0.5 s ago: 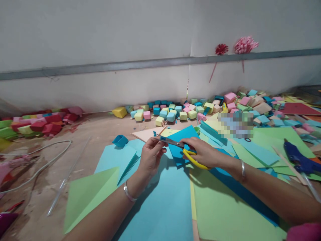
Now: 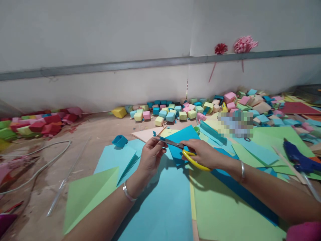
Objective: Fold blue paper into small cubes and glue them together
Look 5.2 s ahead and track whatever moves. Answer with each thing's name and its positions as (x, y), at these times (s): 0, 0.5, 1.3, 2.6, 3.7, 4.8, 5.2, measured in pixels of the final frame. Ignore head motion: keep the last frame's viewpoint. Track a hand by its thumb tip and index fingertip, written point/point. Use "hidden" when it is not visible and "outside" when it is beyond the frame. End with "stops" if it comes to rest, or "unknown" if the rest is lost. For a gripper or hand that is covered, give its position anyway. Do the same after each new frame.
scissors with yellow and red handles: (184, 149) (183, 149) (183, 150) (259, 114) (257, 122) stops
small folded blue paper piece: (163, 141) (163, 141) (163, 141) (167, 143) (178, 152) stops
left hand: (165, 142)/(161, 141) (166, 143)/(163, 142) (166, 143)/(163, 142) (171, 144)/(166, 143) (181, 157)/(177, 151) (178, 156)/(177, 152) (178, 155)/(178, 155)
right hand: (182, 156)/(179, 150) (182, 157)/(182, 151) (181, 157)/(184, 152) (255, 111)/(260, 110) (183, 150)/(180, 153) (184, 152)/(183, 154) (183, 149)/(179, 145)

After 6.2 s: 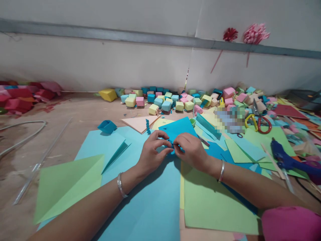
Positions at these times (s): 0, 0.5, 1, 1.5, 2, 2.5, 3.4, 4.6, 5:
small folded blue paper piece: (173, 146) (173, 146) (172, 147) (171, 147) (173, 151) (173, 138) (169, 140) (171, 145) (173, 145)
left hand: (172, 148)/(172, 149) (172, 146)/(170, 147) (174, 147)/(169, 148) (174, 148)/(169, 147) (177, 153)/(172, 152) (171, 141)/(166, 133) (173, 147)/(170, 143) (173, 147)/(172, 148) (174, 147)/(174, 147)
right hand: (176, 143)/(176, 149) (177, 144)/(175, 148) (178, 146)/(173, 149) (175, 146)/(172, 150) (177, 150)/(178, 156) (181, 140)/(180, 145) (174, 143)/(175, 148) (176, 145)/(172, 147) (178, 144)/(173, 149)

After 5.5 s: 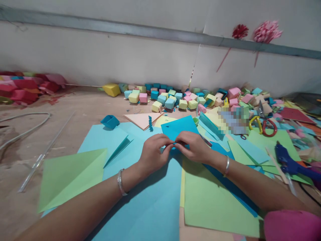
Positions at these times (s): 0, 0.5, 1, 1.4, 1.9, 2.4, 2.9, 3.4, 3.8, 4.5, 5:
small folded blue paper piece: (175, 144) (176, 150) (176, 140) (174, 140) (176, 139) (173, 135) (171, 141) (172, 136) (172, 137) (171, 138) (175, 141)
blue hot glue gun: (292, 164) (292, 164) (292, 164) (292, 164) (292, 164) (292, 164) (292, 164) (292, 164) (287, 158) (283, 125) (206, 158)
left hand: (173, 144)/(175, 146) (175, 149)/(176, 154) (174, 144)/(175, 139) (168, 141)/(172, 139) (173, 144)/(173, 143) (168, 140)/(168, 133) (170, 143)/(172, 140) (170, 139)/(170, 137) (170, 140)/(170, 136) (168, 140)/(169, 138) (166, 143)/(170, 144)
right hand: (175, 145)/(177, 147) (180, 151)/(185, 157) (178, 138)/(180, 143) (174, 145)/(174, 137) (180, 136)/(177, 134) (177, 136)/(182, 133) (173, 142)/(171, 144) (263, 120)/(254, 123) (306, 167)/(295, 153) (271, 141)/(264, 129) (206, 167)/(203, 161)

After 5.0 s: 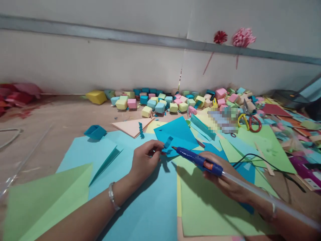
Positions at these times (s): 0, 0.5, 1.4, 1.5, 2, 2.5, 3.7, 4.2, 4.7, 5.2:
small folded blue paper piece: (167, 147) (171, 149) (171, 151) (171, 151) (172, 151) (172, 150) (191, 170) (198, 172) (196, 174) (185, 162)
blue hot glue gun: (200, 161) (199, 165) (198, 164) (198, 165) (199, 166) (199, 167) (206, 153) (210, 152) (210, 153) (213, 150)
left hand: (158, 150)/(163, 150) (161, 152)/(167, 153) (164, 153)/(169, 151) (164, 153)/(168, 151) (164, 153)/(169, 152) (164, 153)/(168, 151) (182, 171)/(189, 170) (186, 178)/(195, 176) (194, 180)/(195, 179) (179, 166)/(182, 164)
right hand: (200, 171)/(197, 165) (200, 175)/(204, 175) (199, 173)/(203, 173) (198, 174)/(203, 174) (199, 174)/(204, 174) (201, 174)/(204, 174) (191, 185)/(194, 166) (195, 173)/(196, 161) (194, 172)/(195, 165) (205, 160)/(204, 157)

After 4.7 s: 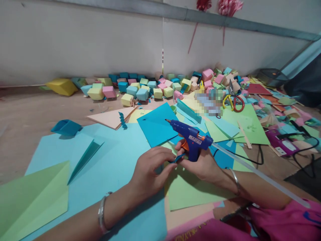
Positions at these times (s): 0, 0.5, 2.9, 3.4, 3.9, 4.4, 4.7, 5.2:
small folded blue paper piece: (178, 159) (167, 149) (152, 136) (149, 135) (153, 137) (155, 139) stops
blue hot glue gun: (193, 137) (195, 134) hidden (183, 144) (184, 146) stops
left hand: (177, 165)/(178, 163) (161, 154)/(164, 151) (153, 137)/(153, 136) (152, 135)/(151, 134) (153, 138)/(154, 138) (154, 141)/(157, 140) (156, 141)/(158, 141) (157, 143)/(159, 143)
right hand: (176, 157)/(178, 150) (187, 145)/(187, 141) unknown

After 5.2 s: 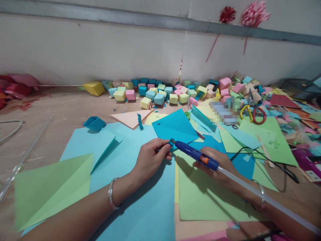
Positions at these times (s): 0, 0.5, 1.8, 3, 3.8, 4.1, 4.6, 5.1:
small folded blue paper piece: (172, 142) (171, 142) (170, 144) (170, 145) (170, 148) (171, 147) (190, 169) (192, 178)
blue hot glue gun: (197, 155) (197, 155) (198, 160) (246, 131) (244, 130) (241, 130) (214, 166) (215, 170)
left hand: (172, 146)/(173, 147) (172, 144)/(173, 147) (173, 145)/(174, 152) (174, 147)/(171, 151) (170, 145)/(171, 150) (175, 149)/(176, 140) (185, 174)/(186, 173) (190, 184)/(194, 182)
right hand: (194, 162)/(202, 164) (195, 162)/(201, 163) (201, 156)/(201, 162) (223, 135)/(222, 137) (223, 135)/(222, 137) (221, 136)/(220, 137) (197, 173)/(197, 165) (199, 171)/(197, 166)

